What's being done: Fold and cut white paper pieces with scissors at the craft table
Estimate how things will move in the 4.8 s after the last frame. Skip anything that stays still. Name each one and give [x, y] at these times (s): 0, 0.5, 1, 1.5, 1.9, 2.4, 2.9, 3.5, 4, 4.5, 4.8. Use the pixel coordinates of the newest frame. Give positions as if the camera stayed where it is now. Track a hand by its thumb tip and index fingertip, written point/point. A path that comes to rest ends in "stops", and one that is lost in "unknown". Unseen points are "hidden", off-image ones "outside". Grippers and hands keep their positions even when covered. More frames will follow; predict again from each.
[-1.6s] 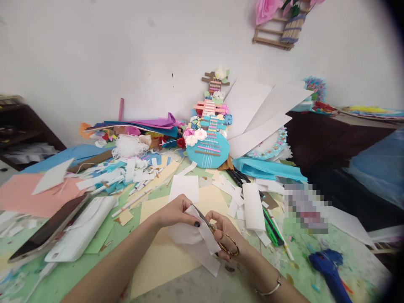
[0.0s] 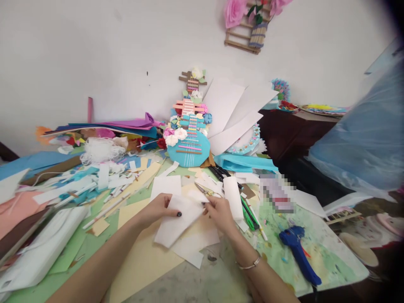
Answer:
white paper piece: [179, 219] [176, 219] [192, 200] [186, 202] [179, 208] [180, 206] [183, 203] [187, 198] [188, 190] stops
left hand: [182, 214]/[183, 209] [182, 216]/[184, 211] [179, 196]/[172, 175] [177, 199]/[179, 195] [167, 196]/[171, 189] [166, 198]/[171, 195] [170, 203]/[176, 201] [179, 205]/[183, 195] [177, 194]/[176, 197] [175, 193]/[171, 199] [176, 194]/[171, 198]
right hand: [209, 205]/[202, 209] [192, 211]/[190, 210] [205, 197]/[208, 190] [205, 206]/[197, 201] [194, 225]/[184, 221] [195, 219]/[190, 213] [197, 208]/[195, 208] [202, 198]/[201, 198] [203, 199]/[207, 202] [203, 199]/[208, 203] [203, 200]/[207, 199]

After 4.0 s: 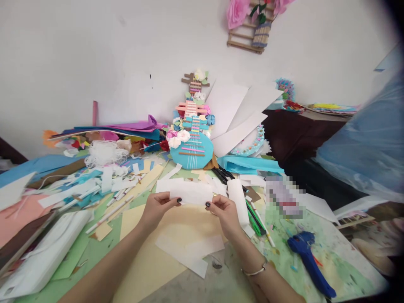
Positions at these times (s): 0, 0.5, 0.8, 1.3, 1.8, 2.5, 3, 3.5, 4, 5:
white paper piece: [191, 194] [192, 195] [193, 196] [194, 201] [194, 202] [194, 204] [194, 204] [193, 204] [195, 215] [194, 217]
left hand: [180, 198]/[180, 201] [178, 197]/[175, 203] [179, 198]/[174, 202] [178, 198]/[175, 199] [178, 197]/[173, 199] [179, 198]/[177, 198] [179, 199]/[177, 199] [178, 195]/[175, 197] [184, 202]/[181, 203] [189, 208]/[185, 199]
right hand: [207, 203]/[212, 206] [207, 203]/[212, 208] [207, 205]/[211, 204] [208, 203]/[213, 204] [210, 201]/[216, 205] [211, 202]/[214, 203] [212, 200]/[217, 203] [208, 203]/[209, 197] [200, 210]/[198, 204] [199, 211]/[193, 213]

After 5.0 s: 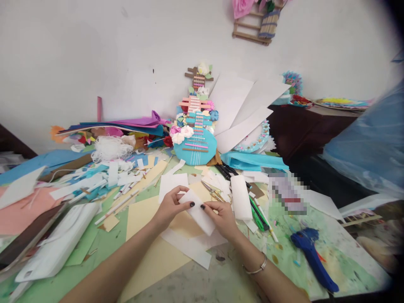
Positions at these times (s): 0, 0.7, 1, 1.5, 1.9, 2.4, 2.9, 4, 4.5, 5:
white paper piece: [198, 211] [200, 209] [203, 214] [204, 207] [205, 206] [208, 204] [207, 205] [202, 211] [203, 213] [203, 215]
left hand: [194, 202]/[190, 194] [200, 207]/[194, 193] [202, 211]/[195, 195] [205, 213]/[201, 207] [207, 218]/[202, 209] [208, 216]/[203, 209] [211, 227]/[209, 213] [205, 223]/[206, 208] [201, 215]/[201, 206] [198, 211]/[195, 203]
right hand: [203, 206]/[197, 208] [206, 204]/[201, 209] [204, 205]/[202, 209] [208, 200]/[206, 200] [212, 198]/[208, 200] [215, 194]/[212, 199] [215, 197]/[210, 200] [208, 204]/[204, 206] stops

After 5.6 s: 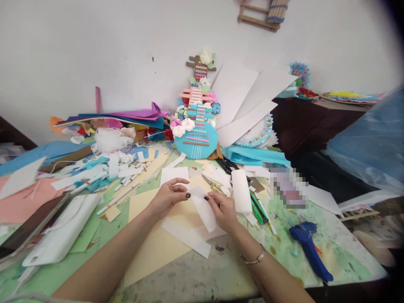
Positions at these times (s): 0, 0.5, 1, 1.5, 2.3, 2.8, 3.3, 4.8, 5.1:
white paper piece: [203, 208] [202, 211] [201, 211] [200, 220] [198, 220] [213, 199] [204, 207] [191, 219] [195, 213]
left hand: [190, 196]/[190, 183] [189, 195]/[188, 185] [199, 199]/[200, 193] [203, 209]/[199, 198] [203, 205]/[200, 208] [193, 197]/[191, 201] [200, 202]/[201, 202] [190, 210]/[188, 210] [185, 196]/[183, 199]
right hand: [208, 196]/[205, 200] [205, 199]/[202, 202] [206, 198]/[202, 201] [203, 198]/[203, 201] [206, 198]/[206, 199] [226, 183]/[226, 184] [213, 192]/[213, 193] [202, 207]/[200, 204] [205, 203]/[205, 205]

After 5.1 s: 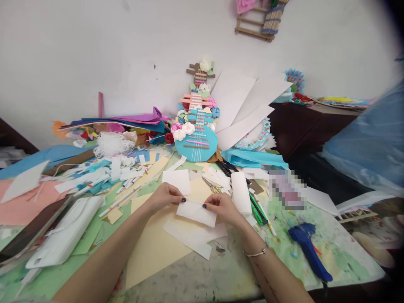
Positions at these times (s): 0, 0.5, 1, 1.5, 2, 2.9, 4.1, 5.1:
white paper piece: [196, 213] [205, 190] stops
white paper square: [177, 180] [177, 180] [176, 181] [179, 182] [189, 188] [210, 185] [195, 197] [201, 189]
white paper square: hidden hidden [171, 191] hidden hidden [178, 182] stops
left hand: [186, 198]/[184, 200] [168, 184]/[162, 186] [163, 181]/[163, 181] [171, 182]/[168, 180] [186, 190]/[185, 185] [170, 183]/[164, 179] [192, 199]/[194, 197] [188, 197]/[191, 193]
right hand: [205, 205]/[205, 207] [215, 192]/[212, 188] [218, 190]/[215, 187] [217, 190]/[214, 187] [196, 207]/[193, 193] [216, 189]/[213, 186] [207, 197]/[207, 198] [219, 186]/[214, 188]

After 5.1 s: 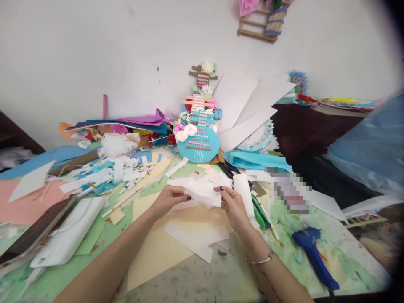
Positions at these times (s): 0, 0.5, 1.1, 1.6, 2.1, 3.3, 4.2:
left hand: [190, 199]/[193, 195] [188, 193]/[189, 192] [190, 193]/[186, 196] [193, 197]/[187, 198] [195, 199]/[185, 203] [192, 194]/[189, 193] [190, 193]/[187, 194]
right hand: [221, 189]/[216, 190] [213, 197]/[212, 195] [215, 196]/[217, 195] [217, 194]/[222, 196] [219, 194]/[221, 194] [220, 192]/[224, 192] [222, 191]/[225, 192]

